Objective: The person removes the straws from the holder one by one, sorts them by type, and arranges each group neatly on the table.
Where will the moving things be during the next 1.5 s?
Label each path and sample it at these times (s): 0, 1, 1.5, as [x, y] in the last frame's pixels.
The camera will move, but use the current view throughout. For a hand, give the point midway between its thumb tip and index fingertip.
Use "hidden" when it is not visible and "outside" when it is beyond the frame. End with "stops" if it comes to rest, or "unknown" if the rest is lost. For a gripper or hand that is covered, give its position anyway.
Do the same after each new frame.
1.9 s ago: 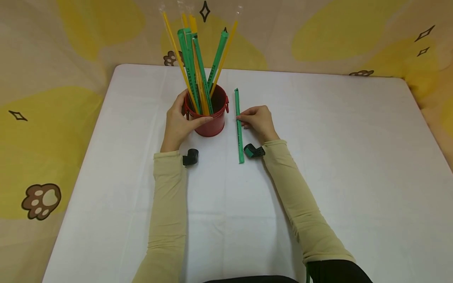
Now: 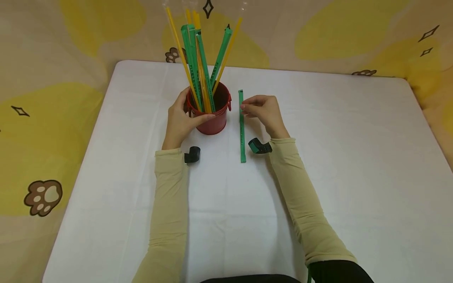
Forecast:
right hand: [239, 105] [212, 81] [205, 77]

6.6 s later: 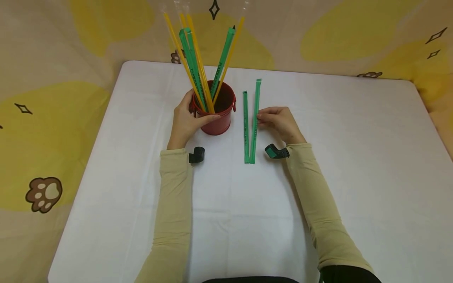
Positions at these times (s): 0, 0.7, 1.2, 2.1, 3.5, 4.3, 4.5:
right hand: [254, 115] [250, 119] [249, 119] [249, 119] [250, 123] [243, 107] [240, 104]

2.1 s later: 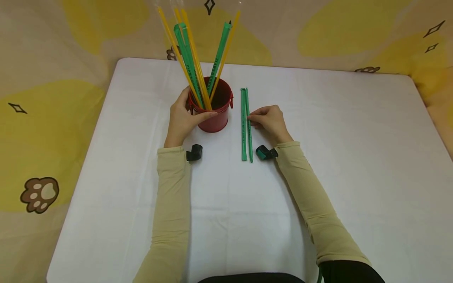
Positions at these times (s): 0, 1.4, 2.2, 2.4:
right hand: [247, 116] [247, 120] [240, 104] [237, 101]

